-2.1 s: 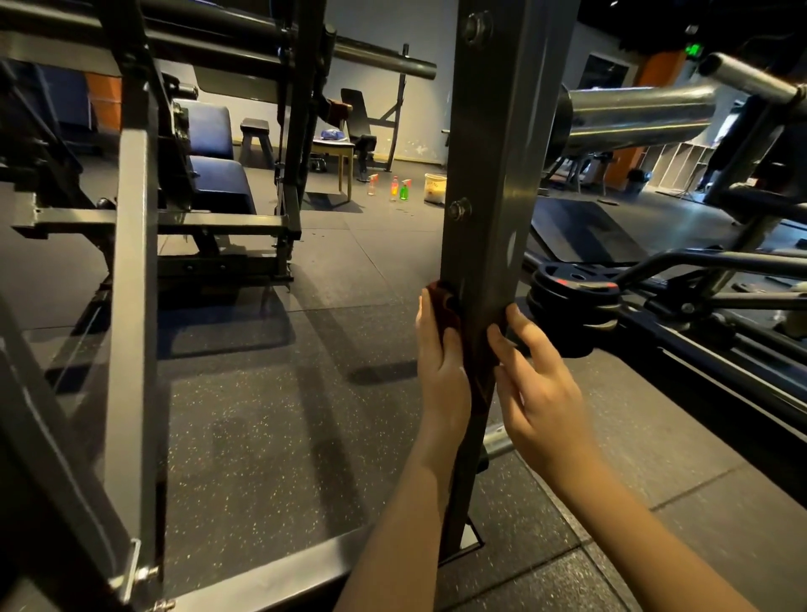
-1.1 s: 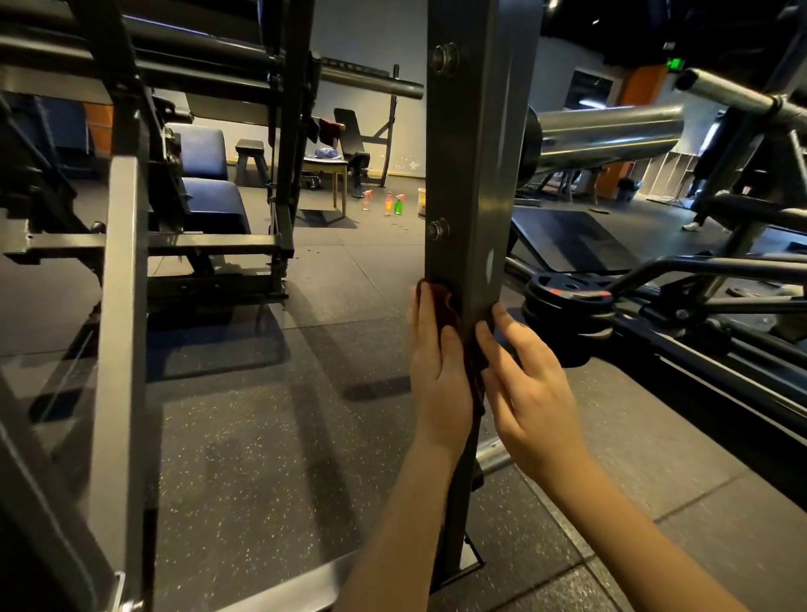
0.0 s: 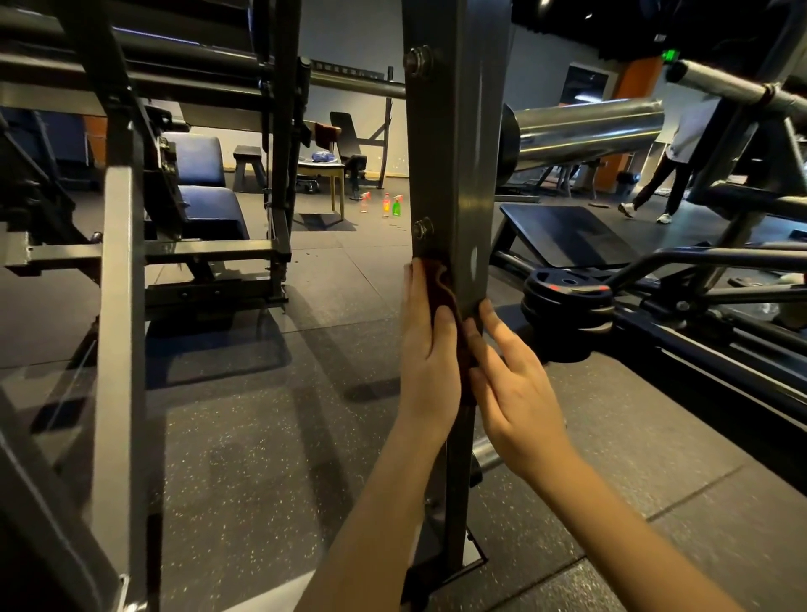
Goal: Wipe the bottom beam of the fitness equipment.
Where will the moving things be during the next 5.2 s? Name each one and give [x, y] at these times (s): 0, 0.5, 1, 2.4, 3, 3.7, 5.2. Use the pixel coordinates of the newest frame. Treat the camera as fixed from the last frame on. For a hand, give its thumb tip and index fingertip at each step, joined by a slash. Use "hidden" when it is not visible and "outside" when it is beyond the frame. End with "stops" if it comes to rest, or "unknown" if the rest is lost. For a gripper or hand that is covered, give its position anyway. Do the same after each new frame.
dark red cloth: [445, 297] [433, 306] [432, 315] outside outside outside outside
left hand: [446, 306]/[422, 263] [435, 317]/[414, 276] [434, 317]/[428, 281] outside outside outside outside
right hand: [472, 365]/[477, 310] [472, 363]/[474, 313] [471, 360]/[463, 317] [482, 11]/outside [477, 16]/outside [486, 8]/outside [488, 3]/outside

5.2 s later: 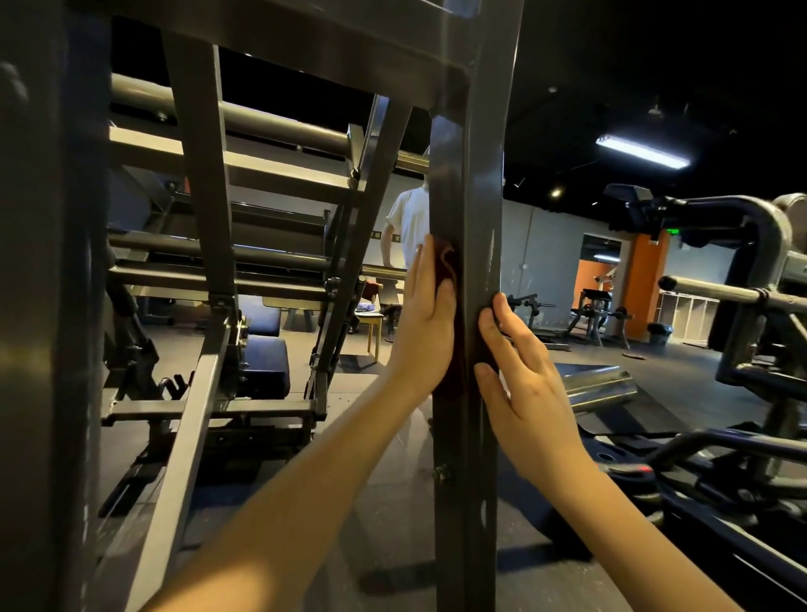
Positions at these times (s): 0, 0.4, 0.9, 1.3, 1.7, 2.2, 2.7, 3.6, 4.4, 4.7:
dark red cloth: [450, 280] [448, 291] [459, 285] [450, 298] [449, 279] [498, 306] [480, 268] [484, 233] [471, 289] [485, 320]
left hand: [453, 272]/[441, 243] [450, 283]/[440, 253] [457, 266]/[436, 231] [453, 273]/[446, 249] [457, 290]/[428, 248] [504, 235]/[501, 233] [437, 195]/[446, 176] [468, 166]/[464, 186] [450, 198]/[455, 177] [444, 201]/[452, 188]
right hand: [482, 361]/[485, 305] [487, 360]/[484, 307] [485, 360]/[486, 303] [487, 363]/[485, 308] [495, 356]/[486, 316] [510, 274]/[499, 255] [475, 275]/[505, 218] [496, 217]/[510, 181] [468, 285]/[493, 240] [457, 300]/[488, 243]

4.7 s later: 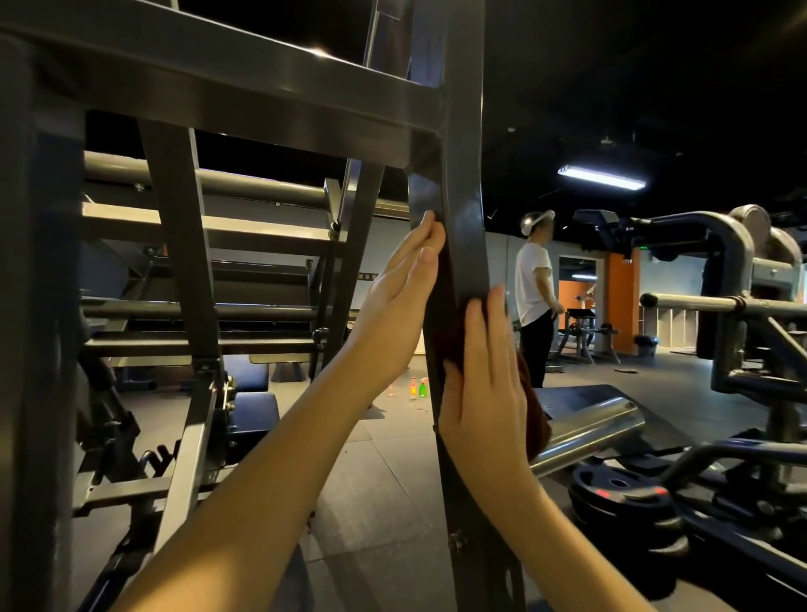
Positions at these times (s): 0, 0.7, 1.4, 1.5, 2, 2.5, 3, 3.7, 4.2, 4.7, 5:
dark red cloth: [485, 372] [473, 341] [483, 368] [489, 457] [516, 536] [506, 538] [510, 541] [497, 482] [503, 513] [512, 539] [503, 522]
left hand: [429, 255]/[435, 240] [446, 260]/[434, 229] [463, 369]/[436, 342] [468, 390]/[442, 360] [457, 449]/[446, 403] [451, 418]/[451, 390] [442, 430]/[444, 386] [454, 437]/[448, 385] [455, 433]/[448, 385] [458, 437]/[450, 390] [453, 431]/[444, 385]
right hand: [453, 353]/[479, 294] [468, 339]/[496, 282] [457, 352]/[486, 297] [464, 443]/[493, 383] [471, 520]/[504, 456] [482, 532]/[503, 472] [492, 530]/[497, 474] [494, 451]/[518, 412] [477, 499]/[488, 462] [501, 525]/[500, 489] [499, 495]/[500, 460]

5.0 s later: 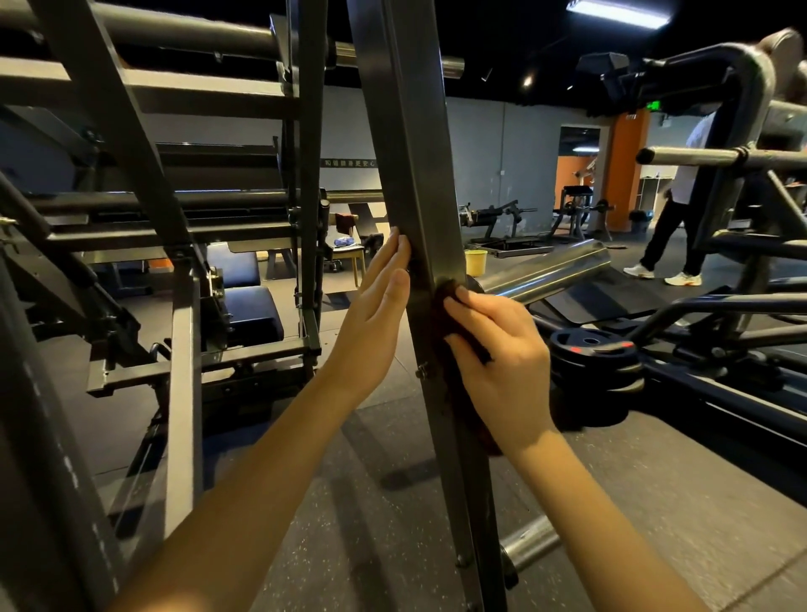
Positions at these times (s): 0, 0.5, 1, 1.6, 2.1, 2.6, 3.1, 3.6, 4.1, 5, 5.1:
dark red cloth: [460, 347] [460, 381] [466, 460] [471, 467] [467, 434] [466, 428] [473, 432] [474, 450] [488, 523] [494, 554] [490, 547]
left hand: [406, 262]/[402, 227] [408, 281]/[403, 243] [440, 461]/[450, 430] [440, 457]/[447, 429] [442, 458]/[453, 430] [447, 456]/[455, 425] [442, 460]/[454, 430] [440, 456]/[453, 429] [448, 480]/[451, 449] [447, 487]/[447, 454] [448, 489]/[449, 455]
right hand: [457, 324]/[459, 295] [458, 355]/[463, 332] [470, 447]/[471, 430] [477, 443]/[474, 423] [475, 402]/[474, 382] [471, 396]/[472, 374] [483, 408]/[479, 392] [485, 437]/[482, 424] [495, 509]/[492, 502] [494, 569]/[490, 550] [491, 544]/[488, 532]

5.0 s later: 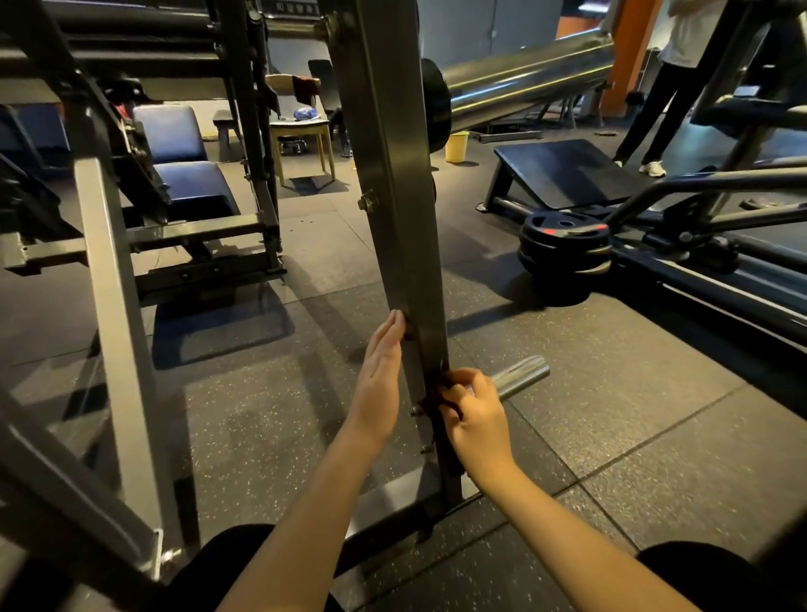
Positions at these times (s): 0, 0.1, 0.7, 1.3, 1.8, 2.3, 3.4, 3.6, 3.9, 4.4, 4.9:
dark red cloth: [446, 401] [442, 395] [444, 386] [448, 420] [446, 415] [446, 426] [450, 392] [452, 365] [448, 348] [464, 319] [438, 311]
left hand: [396, 335]/[401, 308] [397, 337]/[403, 310] [398, 333]/[404, 311] [395, 336]/[401, 310] [395, 334]/[403, 310] [397, 330]/[402, 310] [405, 345]/[406, 321] [411, 340]/[417, 317] [418, 344]/[416, 321] [459, 327]/[429, 276] [443, 330]/[407, 287]
right hand: [445, 414]/[442, 398] [443, 392]/[441, 382] [450, 363]/[451, 361] [446, 415]/[449, 407] [442, 406]/[447, 398] [437, 423]/[445, 411] [445, 362]/[446, 345] [454, 339]/[448, 314] [453, 335]/[440, 306] [454, 289]/[448, 263] [434, 275]/[415, 249]

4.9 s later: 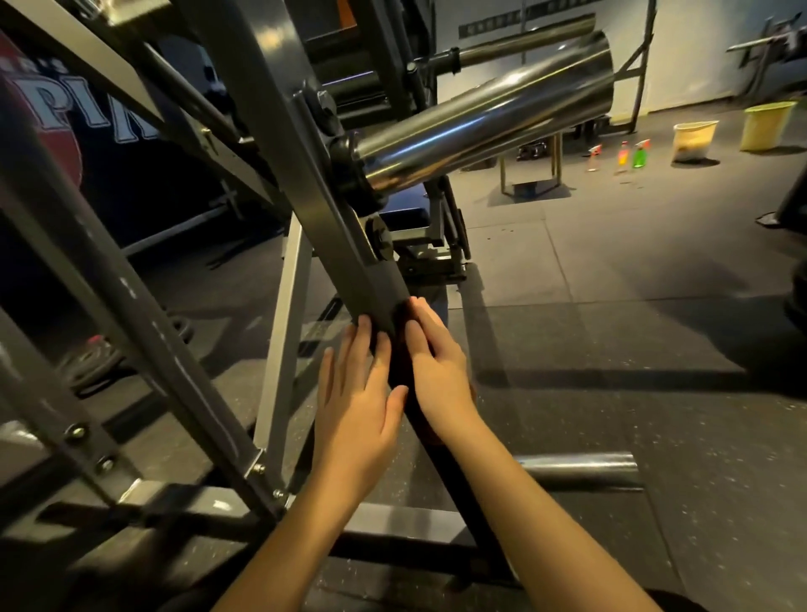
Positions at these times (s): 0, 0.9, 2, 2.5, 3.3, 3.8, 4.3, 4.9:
dark red cloth: [410, 360] [426, 357] [439, 375] [428, 363] [451, 406] [443, 396] [440, 392] [460, 436]
right hand: [409, 323]/[406, 294] [425, 344]/[417, 332] [436, 358]/[432, 343] [430, 360]/[425, 327] [448, 399]/[454, 369] [440, 401]/[445, 364] [442, 399]/[439, 361] [456, 443]/[452, 406]

